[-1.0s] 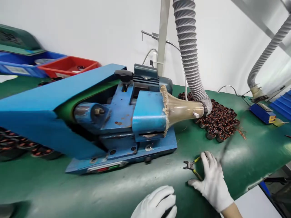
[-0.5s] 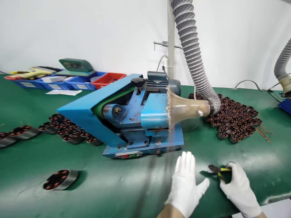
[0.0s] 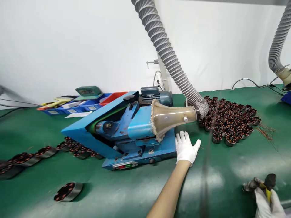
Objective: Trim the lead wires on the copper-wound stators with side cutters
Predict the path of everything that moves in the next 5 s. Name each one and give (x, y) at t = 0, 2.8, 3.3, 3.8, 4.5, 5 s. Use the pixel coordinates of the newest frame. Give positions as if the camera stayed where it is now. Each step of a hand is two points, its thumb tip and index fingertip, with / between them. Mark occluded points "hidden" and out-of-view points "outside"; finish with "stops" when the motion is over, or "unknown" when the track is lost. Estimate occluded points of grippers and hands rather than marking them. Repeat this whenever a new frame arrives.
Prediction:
yellow-handled side cutters: (268, 188) (223, 175) stops
copper-wound stator: (69, 192) (69, 192) (69, 192) (69, 192) (69, 192) (90, 197)
left hand: (200, 141)/(187, 132) (125, 182)/(130, 183) (67, 210)/(94, 188) (85, 213)/(88, 208) outside/(83, 217) (91, 207)/(92, 200)
right hand: (251, 187)/(256, 186) outside/(171, 209) unknown

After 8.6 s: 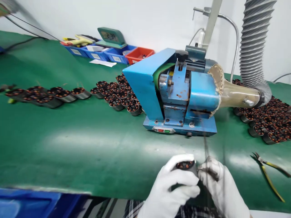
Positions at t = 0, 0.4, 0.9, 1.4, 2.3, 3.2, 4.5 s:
yellow-handled side cutters: (263, 164) (263, 164) (263, 164) (263, 164) (264, 163) (226, 192) outside
copper-wound stator: (186, 171) (188, 177) (184, 174) (187, 171) (203, 177) (214, 187) hidden
left hand: (192, 187)/(195, 180) (191, 194)/(201, 191) (192, 188)/(196, 179) (183, 173)/(195, 163) (210, 186)/(210, 166) (210, 178)/(213, 182) unknown
right hand: (201, 170)/(198, 179) (205, 169)/(201, 176) (202, 172)/(200, 180) (197, 164)/(196, 176) (258, 163)/(265, 156) (219, 202)/(215, 196) outside

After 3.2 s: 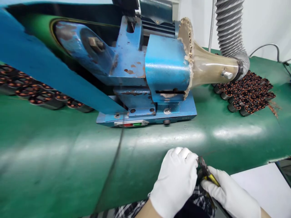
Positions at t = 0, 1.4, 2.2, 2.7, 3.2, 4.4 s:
yellow-handled side cutters: (207, 174) (283, 124) (286, 123) (232, 139) (247, 154) (247, 154)
copper-wound stator: (196, 171) hidden hidden (184, 158) (190, 173) (197, 204)
right hand: (202, 184)/(198, 178) (286, 113)/(277, 109) outside/(290, 112) (229, 140)/(229, 129) (200, 188)/(196, 170) (213, 191)/(208, 171)

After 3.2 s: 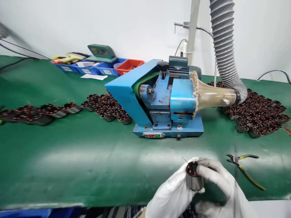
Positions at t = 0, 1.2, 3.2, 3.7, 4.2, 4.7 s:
yellow-handled side cutters: (239, 162) (239, 162) (239, 162) (238, 158) (235, 167) (227, 195)
copper-wound stator: (195, 176) (197, 197) hidden hidden hidden (189, 206)
left hand: (189, 175)/(198, 161) (190, 178)/(207, 183) unknown
right hand: (202, 193)/(199, 172) (209, 186)/(206, 171) (214, 173)/(211, 166) (231, 161)/(231, 150) (231, 170)/(226, 159) (221, 202)/(206, 185)

